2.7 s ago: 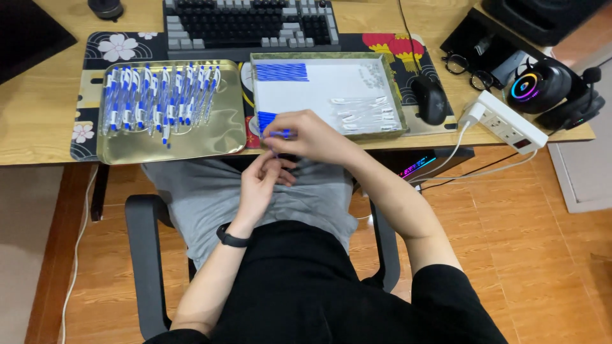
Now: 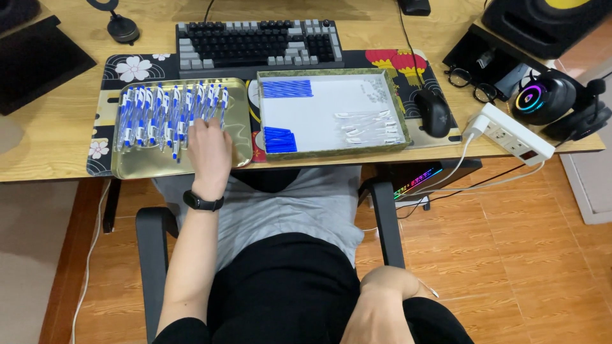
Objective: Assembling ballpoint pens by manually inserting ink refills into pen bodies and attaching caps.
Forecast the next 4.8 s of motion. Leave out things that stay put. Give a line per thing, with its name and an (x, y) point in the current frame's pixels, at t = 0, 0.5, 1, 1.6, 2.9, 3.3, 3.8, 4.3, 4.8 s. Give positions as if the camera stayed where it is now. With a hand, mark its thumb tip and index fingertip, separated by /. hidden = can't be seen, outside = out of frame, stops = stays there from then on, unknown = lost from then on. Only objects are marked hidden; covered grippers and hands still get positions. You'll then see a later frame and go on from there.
clear pen with white clip: (223, 104) (222, 107) (226, 122) (297, 188) (267, 176) (275, 181) (283, 181) (288, 190) (301, 184)
thin blue ink refill: hidden hidden hidden hidden (305, 206) (320, 186) (332, 170) (324, 176) (387, 119)
blue pen plunger: hidden hidden (227, 93) (303, 177) (252, 160) (267, 172) (284, 173) (296, 179) (353, 120)
left hand: (224, 136)/(216, 129) (218, 132)/(217, 123) (228, 156)/(227, 136) (292, 187)/(304, 178) (271, 172)/(267, 161) (285, 183)/(278, 173) (292, 184)/(280, 175) (297, 186)/(285, 185) (304, 191)/(301, 181)

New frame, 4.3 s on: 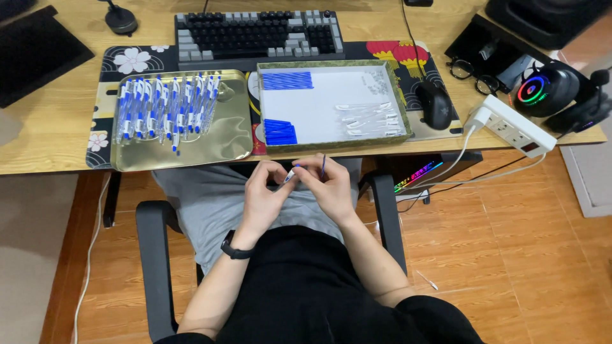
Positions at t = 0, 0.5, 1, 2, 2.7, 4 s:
clear pen with white clip: (287, 179) (298, 175) (304, 175) (277, 173) (290, 138) (369, 43)
thin blue ink refill: (323, 166) (388, 108) (306, 103) (296, 168) (315, 143) hidden
blue pen plunger: (295, 169) (353, 109) (282, 123) hidden hidden hidden
left hand: (296, 177)/(285, 176) (303, 182)/(300, 171) (306, 182)/(306, 170) (258, 157)/(258, 145) (286, 166)/(291, 160) (285, 165)/(290, 159)
right hand: (294, 170)/(295, 163) (352, 104)/(352, 99) (299, 117)/(295, 115) (281, 175)/(270, 166) (284, 153)/(285, 150) (360, 68)/(365, 69)

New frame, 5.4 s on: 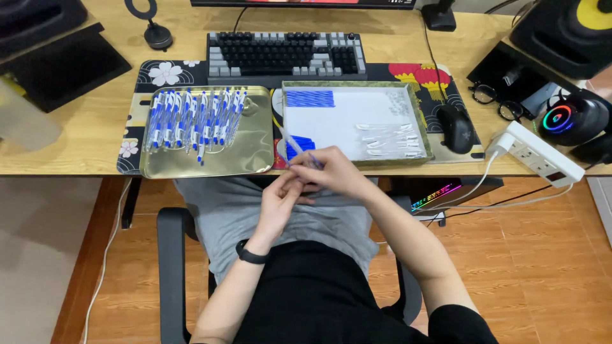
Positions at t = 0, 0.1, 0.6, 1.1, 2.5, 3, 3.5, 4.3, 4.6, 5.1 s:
clear pen with white clip: (295, 146) (304, 119) (302, 98) (332, 76) (392, 134) stops
clear pen with white clip: (238, 115) (238, 115) (238, 115) (238, 115) (238, 115) (238, 115) (238, 115) (336, 178) (330, 191) (311, 187)
thin blue ink refill: hidden hidden hidden hidden (411, 120) (430, 127) (423, 140) (379, 171) (348, 182) (345, 174)
thin blue ink refill: (312, 161) (320, 137) (303, 101) (311, 102) hidden hidden hidden hidden hidden hidden
blue pen plunger: hidden hidden hidden hidden hidden hidden hidden (369, 159) (344, 175) (321, 178)
left hand: (300, 181)/(305, 168) (305, 184)/(308, 166) (313, 191)/(325, 187) (320, 196)/(330, 194) (325, 201)/(334, 199) (266, 163)/(272, 152) (238, 139)/(229, 138) (311, 196)/(309, 193) (318, 198)/(329, 195) (312, 193)/(307, 187)
right hand: (294, 171)/(287, 165) (303, 145)/(298, 138) (312, 108)/(312, 102) (330, 85)/(336, 83) (409, 127)/(407, 128) (424, 136)/(408, 136) (414, 146)/(398, 147) (362, 170)/(356, 156) (328, 184)/(326, 176) (334, 176)/(320, 168)

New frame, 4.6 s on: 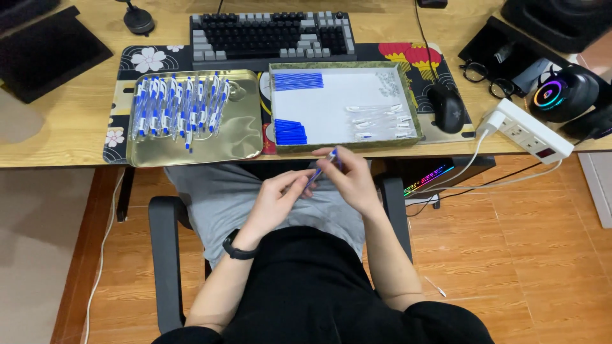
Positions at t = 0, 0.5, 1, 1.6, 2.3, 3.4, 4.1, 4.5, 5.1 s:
clear pen with white clip: (320, 170) (302, 167) (288, 169) (281, 161) (292, 172) (308, 173) (315, 180) (320, 186) (316, 197)
thin blue ink refill: (338, 160) (334, 151) (329, 168) (315, 184) (327, 172) (347, 171) (307, 139) (292, 140) (318, 158)
blue pen plunger: (334, 153) (310, 156) (274, 142) (265, 147) (283, 156) (318, 163) (292, 133) (286, 138) (292, 138)
left hand: (307, 177)/(319, 174) (302, 173)/(298, 167) (284, 160)/(285, 149) (281, 160)/(278, 149) (294, 171)/(291, 158) (311, 180)/(306, 171) (313, 188)/(319, 180) (319, 193)/(324, 184) (316, 198)/(324, 182)
right hand: (318, 162)/(315, 154) (322, 154)/(309, 145) (312, 157)/(307, 148) (295, 171)/(288, 165) (301, 170)/(296, 166) (321, 154)/(316, 153) (292, 134)/(290, 131) (282, 148)/(280, 139) (298, 160)/(289, 157)

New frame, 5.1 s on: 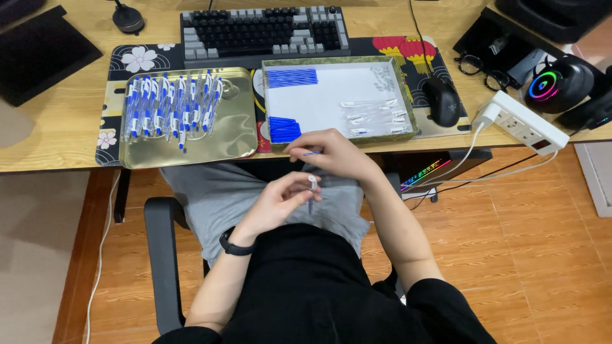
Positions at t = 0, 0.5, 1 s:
clear pen with white clip: (312, 193) (280, 158) (306, 147)
thin blue ink refill: (312, 154) (322, 171) hidden
left hand: (311, 194)/(319, 178) (263, 155)/(256, 137) (289, 164)/(296, 156)
right hand: (292, 156)/(282, 153) (305, 173)/(293, 162) (304, 154)/(304, 152)

